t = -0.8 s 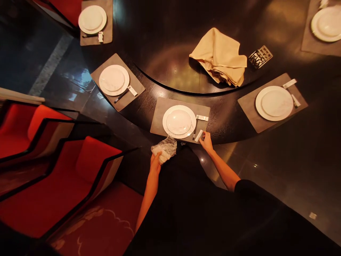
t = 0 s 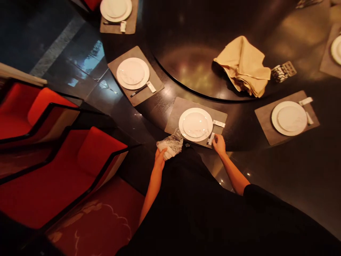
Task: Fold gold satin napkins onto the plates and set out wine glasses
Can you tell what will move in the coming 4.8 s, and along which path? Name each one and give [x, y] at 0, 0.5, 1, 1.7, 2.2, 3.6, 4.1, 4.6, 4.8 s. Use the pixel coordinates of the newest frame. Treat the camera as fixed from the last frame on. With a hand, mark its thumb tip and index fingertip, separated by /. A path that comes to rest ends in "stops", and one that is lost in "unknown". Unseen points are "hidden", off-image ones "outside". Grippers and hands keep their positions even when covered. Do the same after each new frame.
clear plastic bag of white packets: [170, 146] [125, 143] [96, 110] [84, 88] [69, 83] [37, 20] outside outside outside
left hand: [167, 147]/[164, 144] [122, 144]/[123, 136] [94, 111]/[96, 109] [79, 87]/[81, 86] [62, 81]/[67, 81] [32, 17]/[38, 19] outside outside outside
right hand: [214, 140]/[214, 135] [124, 142]/[128, 142] [92, 107]/[101, 108] [127, 99]/[131, 94] [125, 98]/[134, 92] [88, 20]/[90, 20] [86, 15]/[92, 15] outside outside

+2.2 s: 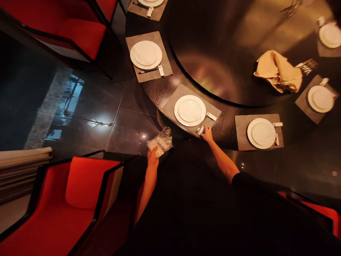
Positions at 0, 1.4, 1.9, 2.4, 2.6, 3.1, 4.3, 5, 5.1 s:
clear plastic bag of white packets: [160, 143] [95, 93] [67, 60] [66, 12] outside outside outside outside outside
left hand: [158, 145]/[154, 142] [92, 92]/[93, 92] [63, 55]/[65, 55] [55, 5]/[62, 10] outside outside outside outside outside
right hand: [201, 134]/[204, 124] [136, 74]/[136, 73] [130, 70]/[135, 67] [93, 15]/[98, 20] outside outside outside outside outside

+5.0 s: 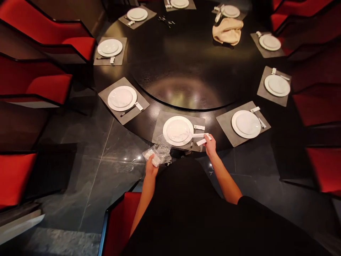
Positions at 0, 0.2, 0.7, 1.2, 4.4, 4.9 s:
clear plastic bag of white packets: [157, 154] [159, 153] [162, 154] [162, 156] [36, 113] [37, 83]
small white packet: [199, 135] [200, 137] [198, 142] [197, 144] [197, 144] hidden
small white packet: [202, 142] [204, 142] hidden hidden hidden [32, 72]
left hand: [155, 154]/[154, 151] [157, 153]/[157, 150] [158, 155]/[158, 153] [159, 157]/[158, 154] [34, 111]/[39, 111] [28, 80]/[35, 82]
right hand: [204, 135]/[204, 137] [207, 136]/[206, 138] [201, 146]/[199, 141] unknown

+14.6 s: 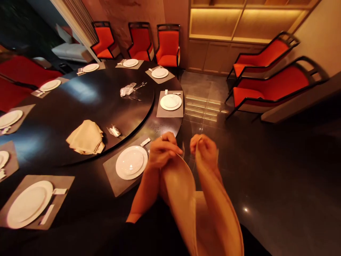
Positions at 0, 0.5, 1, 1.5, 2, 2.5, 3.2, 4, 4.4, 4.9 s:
gold satin napkin: [197, 210] [192, 111] [193, 84] [174, 61] [163, 85] [150, 98] [159, 119] [161, 120] [155, 114] [158, 115]
left hand: [178, 153]/[179, 150] [186, 105]/[176, 88] [198, 96]/[195, 97] [182, 91]/[173, 79] [153, 95]/[154, 97] [155, 113]/[155, 115] [172, 128]/[172, 131] [175, 130]/[174, 132] [164, 126]/[163, 128] [165, 125]/[164, 127]
right hand: [202, 139]/[196, 146] [184, 98]/[182, 103] [185, 70]/[184, 69] [186, 62]/[184, 58] [162, 69]/[161, 69] [166, 90]/[165, 92] [178, 114]/[179, 114] [178, 117]/[178, 114] [169, 107]/[170, 107] unknown

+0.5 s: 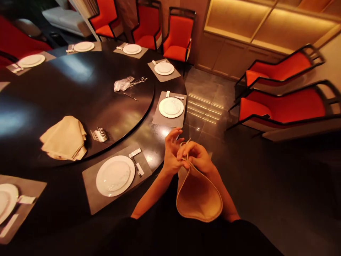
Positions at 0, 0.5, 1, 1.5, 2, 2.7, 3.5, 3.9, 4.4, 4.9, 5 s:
gold satin napkin: [197, 192] [202, 116] [182, 83] [163, 106] [146, 113] [155, 130] [157, 131] [151, 125] [154, 127] [158, 130] [160, 131]
left hand: [189, 174]/[178, 132] [206, 132]/[201, 130] [186, 119]/[176, 106] [148, 117]/[149, 119] [149, 134]/[149, 136] [168, 146]/[168, 148] [171, 146]/[169, 149] [158, 142]/[158, 145] [160, 141]/[159, 143] unknown
right hand: [188, 162]/[184, 157] [195, 95]/[194, 94] [198, 86]/[196, 81] [165, 84]/[163, 83] [166, 105]/[165, 106] [177, 128]/[179, 128] [177, 131]/[177, 127] [167, 120]/[169, 119] unknown

